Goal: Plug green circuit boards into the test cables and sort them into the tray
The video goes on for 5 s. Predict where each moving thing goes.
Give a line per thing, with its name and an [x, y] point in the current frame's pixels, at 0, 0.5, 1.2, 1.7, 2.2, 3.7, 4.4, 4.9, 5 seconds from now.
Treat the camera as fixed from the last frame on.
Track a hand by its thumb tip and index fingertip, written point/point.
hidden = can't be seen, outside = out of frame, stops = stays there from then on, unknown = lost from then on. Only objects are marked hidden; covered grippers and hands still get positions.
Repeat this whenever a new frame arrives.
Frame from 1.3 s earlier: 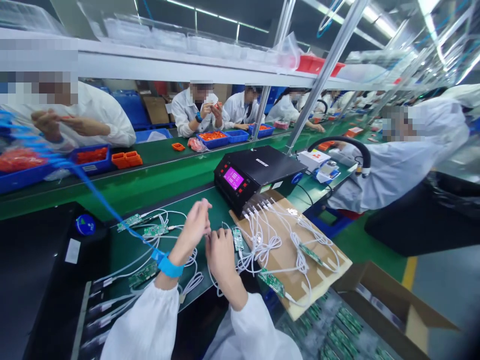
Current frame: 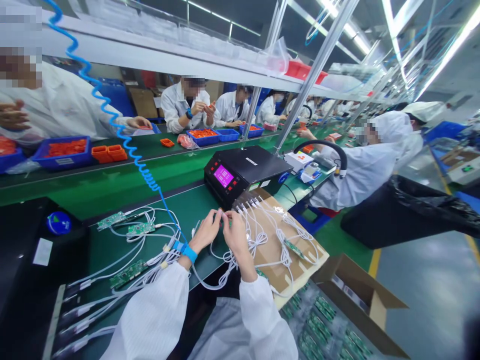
stack of green circuit boards: [211, 214] [214, 207] [207, 206] hidden hidden [221, 207] [237, 223] [257, 229] [258, 230]
green circuit board: hidden hidden [223, 240] [236, 228] [244, 225] hidden hidden hidden hidden
white test cable: [254, 240] [254, 240] [254, 240] [245, 244] hidden [242, 249] [250, 250] stops
left hand: [221, 210]/[222, 217] [207, 197]/[215, 205] [204, 193]/[212, 200] [233, 213]/[237, 219] [241, 216]/[244, 224] [213, 189]/[222, 199] [230, 202]/[243, 210] [257, 206]/[262, 212] [259, 209]/[264, 215]
right hand: [225, 214]/[222, 214] [219, 225]/[218, 229] [223, 235]/[220, 232] [243, 220]/[243, 222] [246, 217]/[244, 223] [235, 247]/[236, 250] [257, 263]/[258, 266] [265, 259]/[269, 265] [266, 263]/[270, 270]

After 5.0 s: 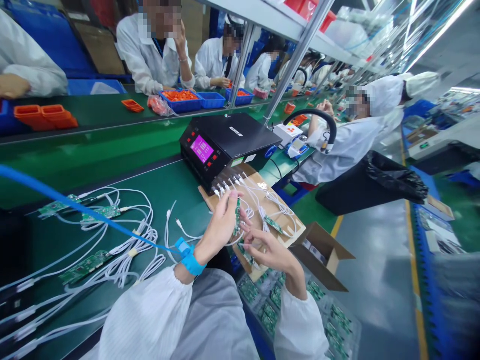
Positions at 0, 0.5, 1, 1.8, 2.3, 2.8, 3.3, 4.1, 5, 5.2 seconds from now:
stack of green circuit boards: [237, 213] [246, 219] [238, 204] [235, 203] [248, 203] [262, 195] [266, 197] [254, 190] [258, 247] [260, 269]
white test cable: [284, 210] [284, 210] [284, 210] [284, 210] [283, 215] [281, 221] [273, 223] [262, 210] [279, 213] [279, 213]
left hand: [239, 189]/[245, 195] [259, 214]/[256, 217] [245, 192]/[247, 202] [230, 174]/[235, 187] [258, 180]/[254, 192] [278, 188]/[270, 195] [279, 193]/[276, 200] [256, 167]/[253, 174] [276, 245]/[263, 230] [271, 273]/[263, 250]
right hand: [245, 245]/[248, 250] [261, 219]/[257, 226] [261, 226]/[255, 238] [252, 315]/[237, 239] [270, 207]/[272, 214] [273, 189]/[270, 203] [275, 195]/[270, 205] [258, 228]/[256, 239] [269, 258]/[251, 245] [267, 286]/[249, 263]

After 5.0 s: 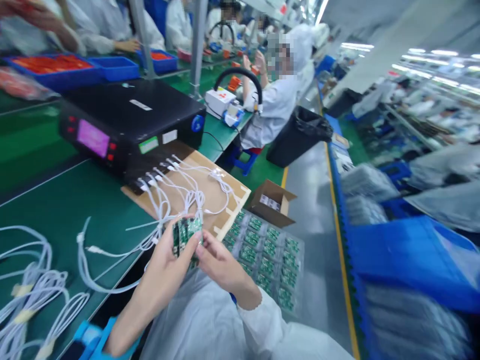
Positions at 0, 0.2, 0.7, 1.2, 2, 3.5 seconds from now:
stack of green circuit boards: [187, 238] [195, 259] [217, 314] hidden hidden hidden
left hand: [202, 230]/[194, 216] [205, 259]/[200, 236] [218, 313]/[219, 282] [190, 324]/[196, 293] [180, 318]/[191, 290] [184, 324]/[193, 297]
right hand: [197, 246]/[185, 236] [199, 276]/[188, 256] [213, 342]/[201, 319] [234, 251]/[233, 252] [228, 247]/[226, 249] [223, 257]/[222, 259]

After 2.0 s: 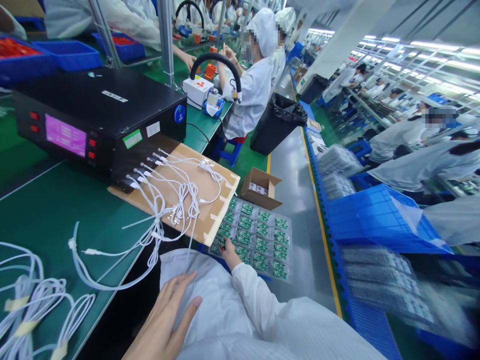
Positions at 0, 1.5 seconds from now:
right hand: [224, 234]/[223, 236] [220, 244]/[220, 246]

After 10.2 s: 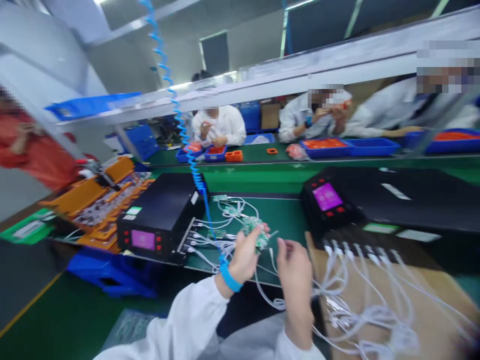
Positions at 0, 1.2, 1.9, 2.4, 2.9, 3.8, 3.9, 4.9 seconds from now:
bunch of green circuit boards: [257, 234] [261, 220] [260, 225] [252, 238] [251, 238] hidden hidden [267, 235]
white test cable: [266, 297] [263, 278] [266, 279] [275, 288] [276, 291] [276, 297] [276, 297] [271, 292]
left hand: [266, 227]/[264, 227] [273, 217]/[268, 216] [275, 228]/[269, 227] [260, 252]/[264, 233] [259, 255]/[261, 242] unknown
right hand: [280, 239]/[282, 244] [269, 245]/[268, 241] [284, 244]/[282, 241] [269, 251]/[266, 247] [268, 256]/[263, 253] [263, 260]/[258, 257] [263, 260]/[257, 258] [275, 250]/[273, 244]

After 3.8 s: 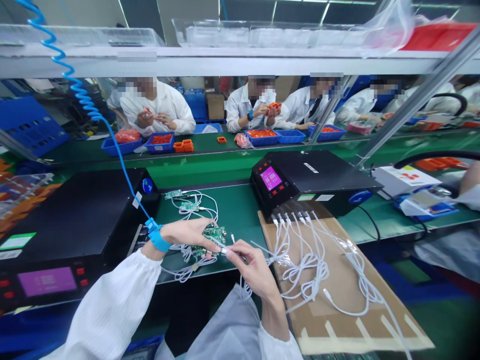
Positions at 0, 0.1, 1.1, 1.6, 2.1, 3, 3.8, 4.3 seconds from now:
bunch of green circuit boards: hidden hidden [227, 225] [229, 216] [226, 209] [218, 210] [227, 219] [227, 222]
white test cable: [241, 282] [242, 282] [237, 279] [235, 278] [232, 278] [226, 270] stops
right hand: [226, 251]/[220, 249] [225, 251]/[220, 250] [235, 237]/[233, 231] [238, 233]/[235, 239] [241, 235]/[234, 233] [255, 228]/[249, 223] [247, 220]/[244, 215] [246, 220]/[242, 217]

